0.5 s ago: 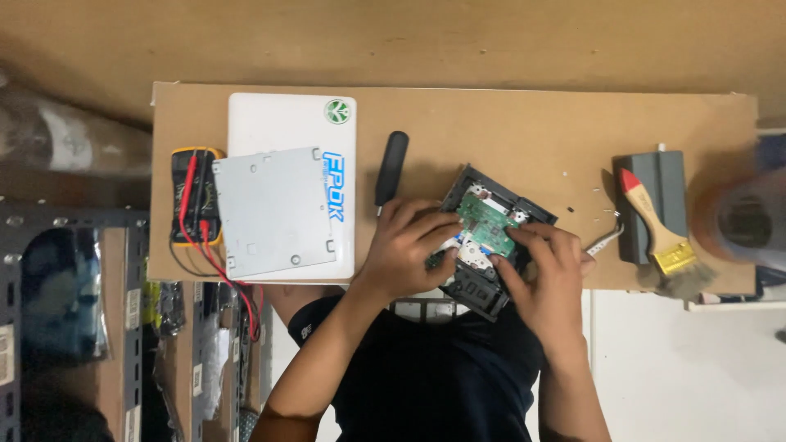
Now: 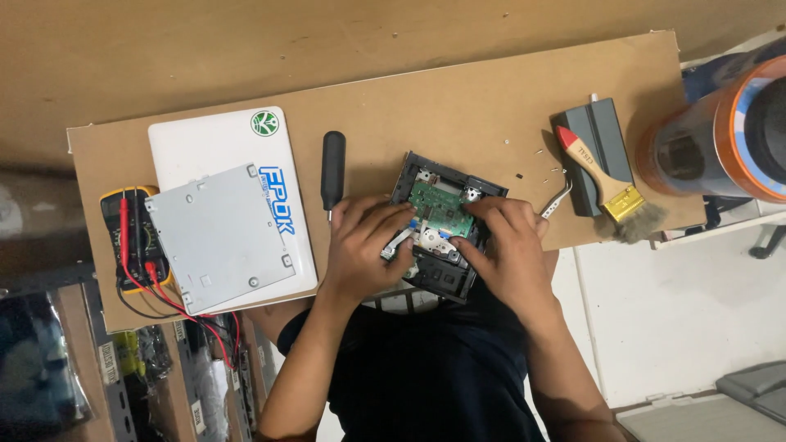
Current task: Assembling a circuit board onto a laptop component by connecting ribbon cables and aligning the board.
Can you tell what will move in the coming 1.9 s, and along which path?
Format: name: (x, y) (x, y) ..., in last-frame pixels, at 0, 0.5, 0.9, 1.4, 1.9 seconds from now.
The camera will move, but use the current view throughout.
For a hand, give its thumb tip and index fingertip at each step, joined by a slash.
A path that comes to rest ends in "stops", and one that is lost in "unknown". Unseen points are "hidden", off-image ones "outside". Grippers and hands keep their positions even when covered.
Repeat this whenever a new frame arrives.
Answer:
green circuit board: (441, 210) (441, 206) (441, 208) (432, 190) (440, 202)
white ribbon cable with blue tip: (399, 239) (403, 235) (397, 239) (392, 219) hidden
left hand: (412, 238)/(416, 212) (391, 249)/(395, 233) (375, 251)/(381, 244) (389, 241)/(386, 234) (395, 241)/(421, 219)
right hand: (455, 242)/(466, 212) (457, 241)/(469, 208) (457, 242)/(470, 211) (443, 223)/(461, 197) (456, 234)/(463, 209)

